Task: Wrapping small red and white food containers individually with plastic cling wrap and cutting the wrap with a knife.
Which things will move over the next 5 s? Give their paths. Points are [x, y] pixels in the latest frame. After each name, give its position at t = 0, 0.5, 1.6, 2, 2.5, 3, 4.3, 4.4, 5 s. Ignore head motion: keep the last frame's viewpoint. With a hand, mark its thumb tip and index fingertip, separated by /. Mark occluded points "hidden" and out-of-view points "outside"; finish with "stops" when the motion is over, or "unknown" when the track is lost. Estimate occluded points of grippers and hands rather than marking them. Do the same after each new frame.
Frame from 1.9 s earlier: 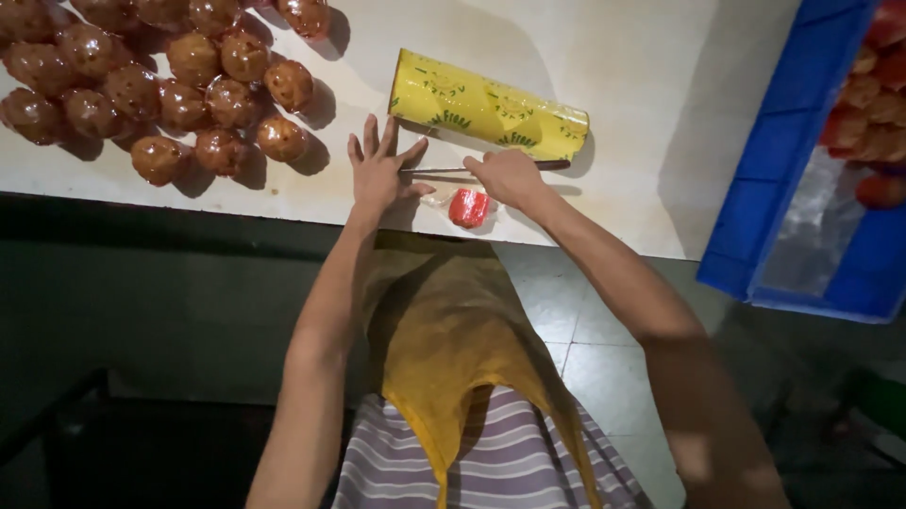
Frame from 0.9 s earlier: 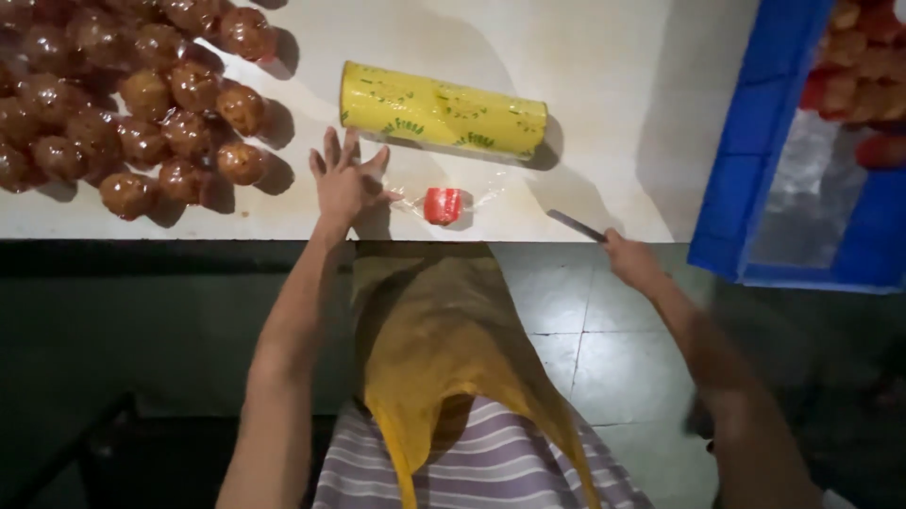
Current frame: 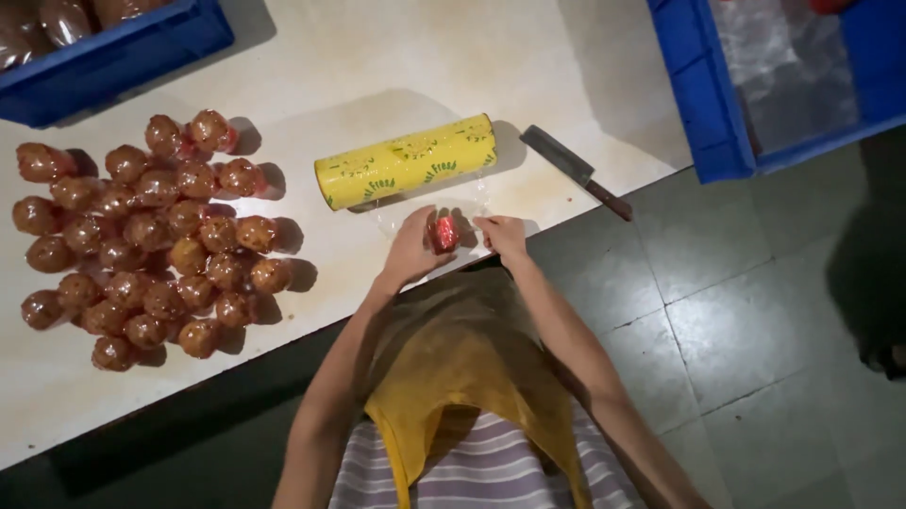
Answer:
yellow cling wrap roll: [406, 161] [406, 161] [406, 161] [406, 161] [406, 161] [406, 161] [406, 161] [406, 161] [401, 132]
red and white muffin cup: [443, 233] [440, 236] [411, 279] [402, 319] [455, 272] [416, 261] hidden hidden [129, 261]
left hand: [453, 257]/[431, 206] [451, 254]/[442, 225] [412, 225]/[386, 206] [419, 227]/[384, 209] [406, 235]/[400, 230] [420, 264]/[427, 216] [231, 220]/[221, 195] unknown
right hand: [474, 218]/[477, 230] [450, 240]/[452, 239] [414, 289]/[403, 266] [411, 340]/[385, 309] [439, 302]/[444, 249] [409, 312]/[412, 255] [440, 279]/[455, 223] [457, 266]/[471, 215] [484, 158]/[496, 131]

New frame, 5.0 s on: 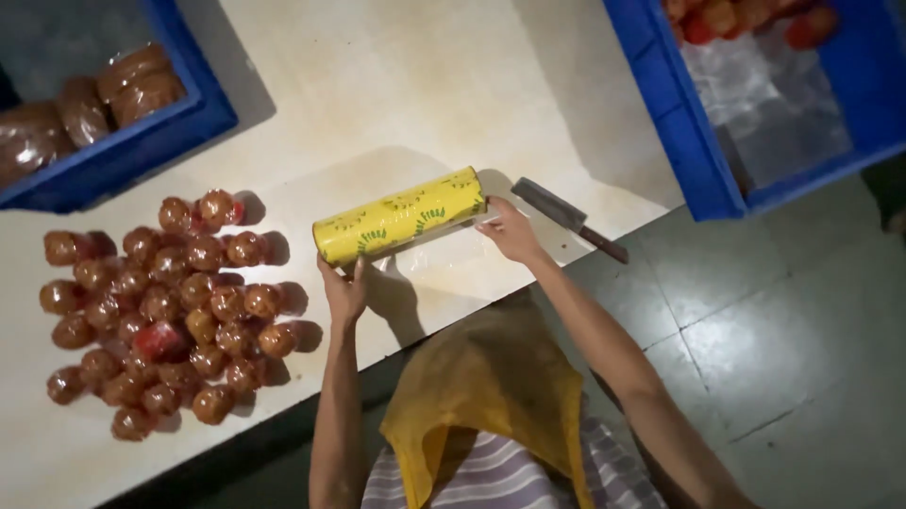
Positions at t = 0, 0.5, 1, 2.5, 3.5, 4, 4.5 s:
yellow cling wrap roll: [399, 216] [407, 206] [399, 185] [388, 169] [400, 216] stops
red and white muffin cup: [711, 21] [711, 21] [711, 21] [711, 21] [711, 21] [694, 42] [676, 109]
left hand: [362, 258]/[319, 245] [365, 240]/[327, 240] [367, 248]/[376, 258] [416, 369]/[413, 366] unknown
right hand: [480, 224]/[489, 198] [486, 214]/[500, 186] [473, 193]/[479, 212] [508, 323]/[512, 329] [602, 134]/[618, 87] [705, 47]/[718, 10] [739, 94]/[702, 87]

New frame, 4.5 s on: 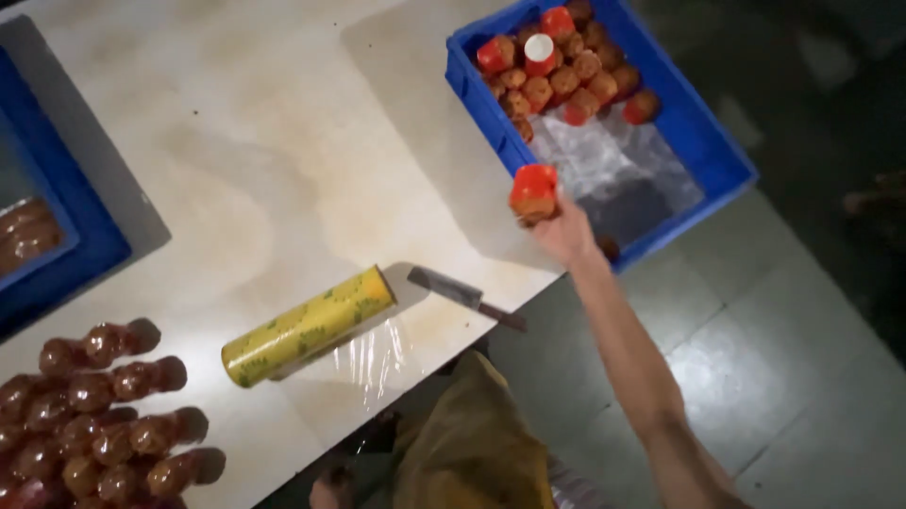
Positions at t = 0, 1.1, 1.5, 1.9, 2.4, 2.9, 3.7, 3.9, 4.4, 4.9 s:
red and white muffin cup: [534, 192] [367, 385] [362, 399] [355, 397] [347, 394] [355, 393] [361, 378] [357, 381] [353, 394] [350, 397]
left hand: [348, 466]/[342, 462] [330, 475]/[332, 476] [328, 456]/[328, 452] [350, 410]/[344, 399] [352, 406]/[351, 389] [354, 400]/[350, 382] [353, 404]/[342, 385] [352, 406]/[337, 390] [350, 432]/[320, 397] [349, 431]/[332, 396]
right hand: [556, 184]/[533, 179] [342, 426]/[338, 390] [352, 427]/[340, 390] [361, 423]/[354, 382] [410, 404]/[423, 370] [394, 401]/[390, 389] [332, 376]/[340, 381] [326, 378]/[335, 386] [333, 375]/[340, 381] [337, 375]/[356, 381]

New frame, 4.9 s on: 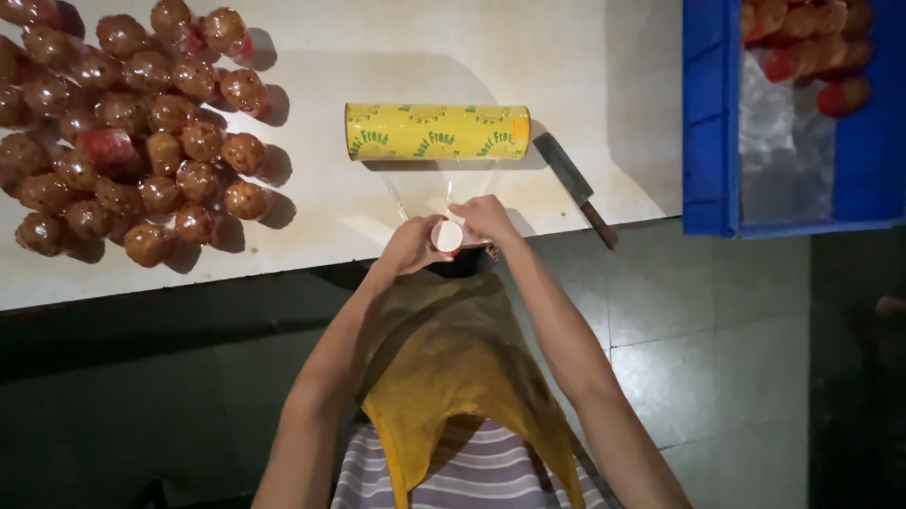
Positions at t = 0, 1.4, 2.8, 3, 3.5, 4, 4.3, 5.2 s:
wooden-handled knife: [575, 187] [602, 175] [632, 174] [615, 170] [583, 181] stops
red and white muffin cup: [446, 236] [448, 203] [448, 203] [448, 203] [427, 210] [429, 211] [429, 212] [424, 230]
left hand: [452, 260]/[449, 222] [430, 198]/[423, 170] [415, 203]/[397, 156] [406, 211]/[395, 164] [436, 230]/[437, 196] [436, 231]/[435, 201] [434, 236]/[435, 198] [460, 199]/[488, 176]
right hand: [450, 209]/[461, 224] [598, 198]/[598, 175] [622, 213]/[632, 189] [594, 211]/[605, 186] [454, 212]/[453, 220] [451, 205]/[454, 211] [450, 213]/[449, 212] [447, 220]/[447, 219]

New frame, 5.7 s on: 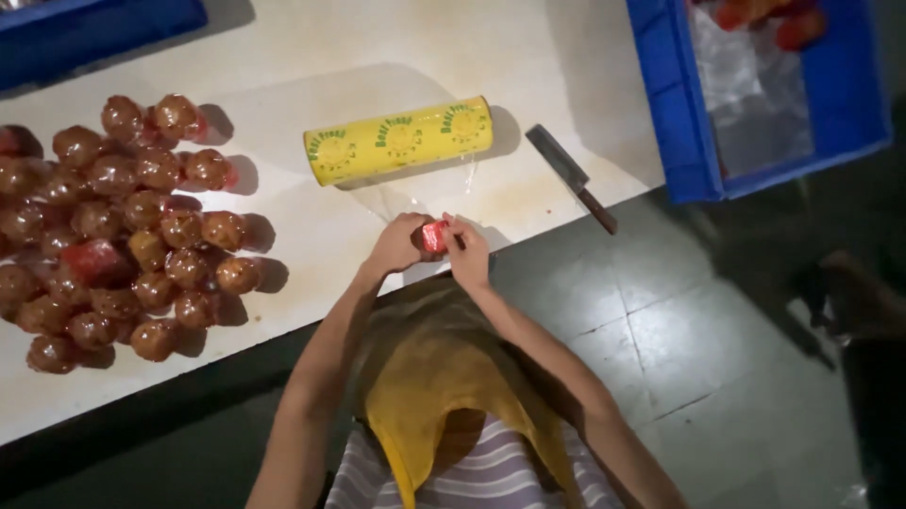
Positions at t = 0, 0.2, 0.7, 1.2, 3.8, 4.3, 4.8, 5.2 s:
red and white muffin cup: [432, 238] [437, 234] [448, 240] [414, 295] hidden [319, 171] [271, 86] [298, 130]
left hand: [439, 261]/[435, 226] [433, 249]/[436, 222] [412, 221]/[413, 206] [418, 215]/[393, 205] [506, 218]/[515, 204] [333, 175]/[297, 154] [305, 109]/[288, 79] [424, 187]/[381, 160]
right hand: [444, 233]/[445, 233] [430, 262]/[426, 236] [432, 252]/[451, 230] [424, 302]/[408, 273] [498, 225]/[500, 205] [463, 228]/[469, 183] [485, 209]/[491, 171] [555, 171]/[569, 147]

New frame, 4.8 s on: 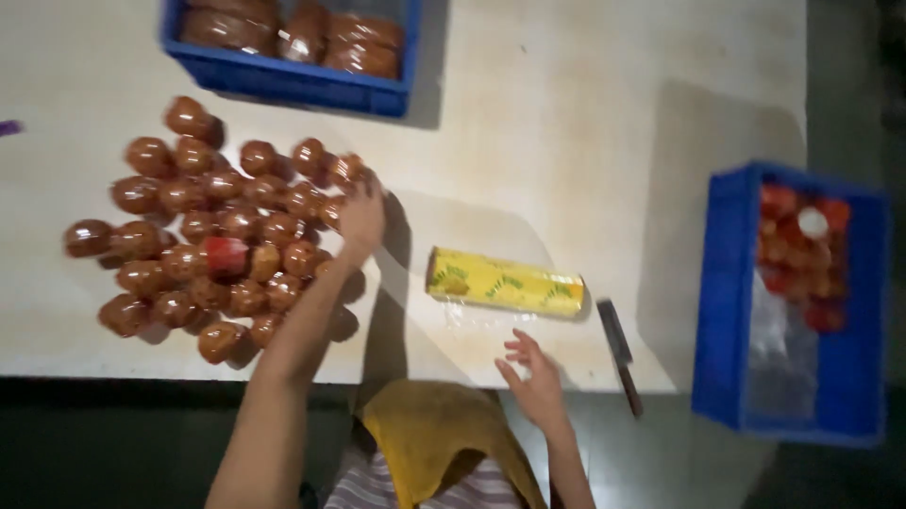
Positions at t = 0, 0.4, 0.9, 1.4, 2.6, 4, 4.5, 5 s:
yellow cling wrap roll: [505, 283] [505, 283] [490, 283] [480, 264] [512, 207] [470, 289] stops
red and white muffin cup: [350, 173] [351, 213] stops
red and white muffin cup: [783, 281] [783, 281] [783, 281] [783, 281] [783, 281] [783, 281] [768, 290] [727, 362]
left hand: [371, 205]/[369, 178] [446, 314]/[417, 274] [452, 293]/[422, 287] [447, 314]/[446, 318] [444, 428]/[441, 427] unknown
right hand: [497, 363]/[513, 331] [564, 344]/[582, 327] [554, 317]/[561, 305] [532, 318]/[526, 329] [558, 421]/[554, 429] [744, 283]/[776, 269] [784, 288]/[821, 284] [801, 382]/[760, 347]

